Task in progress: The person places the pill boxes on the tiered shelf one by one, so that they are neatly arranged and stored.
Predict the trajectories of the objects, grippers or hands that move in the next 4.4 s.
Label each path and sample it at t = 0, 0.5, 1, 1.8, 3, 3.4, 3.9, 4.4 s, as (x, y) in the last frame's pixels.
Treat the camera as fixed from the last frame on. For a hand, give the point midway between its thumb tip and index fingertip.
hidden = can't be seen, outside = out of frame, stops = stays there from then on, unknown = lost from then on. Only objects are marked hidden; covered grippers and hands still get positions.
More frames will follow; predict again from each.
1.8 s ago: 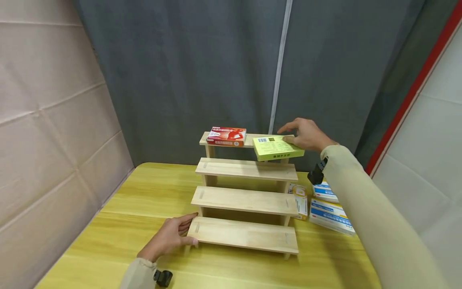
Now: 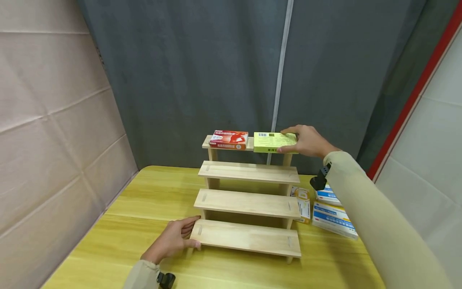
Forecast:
right hand: (280, 141) (278, 140) (286, 135) (314, 175) (330, 220) (332, 222) stops

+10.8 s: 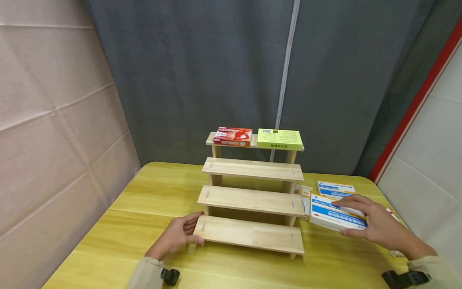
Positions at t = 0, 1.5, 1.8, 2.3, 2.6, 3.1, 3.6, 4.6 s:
white and blue pill box: (338, 214) (332, 211) (331, 209) (328, 205) (327, 203) (324, 200) (316, 192) (307, 184)
right hand: (337, 221) (331, 217) (330, 215) (328, 211) (327, 210) (324, 206) (316, 198) (306, 189)

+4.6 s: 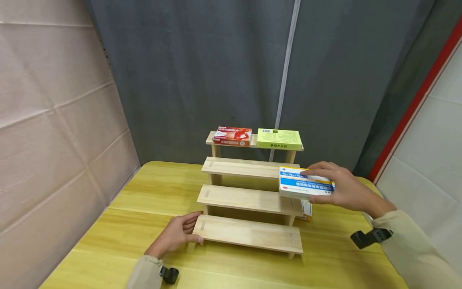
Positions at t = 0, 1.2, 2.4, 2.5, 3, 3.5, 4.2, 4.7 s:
white and blue pill box: (306, 184) (294, 179) (285, 175) (284, 176) (279, 175) (276, 174) (271, 173) (267, 171)
right hand: (305, 189) (294, 184) (285, 180) (284, 180) (279, 179) (275, 179) (271, 178) (267, 176)

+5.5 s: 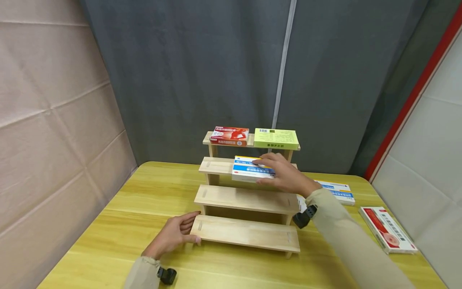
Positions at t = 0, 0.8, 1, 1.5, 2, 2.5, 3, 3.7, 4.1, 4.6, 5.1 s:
white and blue pill box: (254, 169) (242, 167) (241, 167) (236, 165) (231, 164) (226, 165) stops
right hand: (254, 173) (242, 171) (240, 171) (234, 168) (229, 168) (224, 168) (223, 168) (229, 172) (244, 181) (274, 192) (301, 199)

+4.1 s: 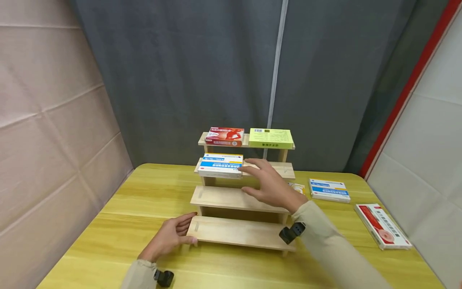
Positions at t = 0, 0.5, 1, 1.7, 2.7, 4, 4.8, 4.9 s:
right hand: (239, 181) (269, 191) (296, 198) (342, 207) (381, 220) (382, 232) stops

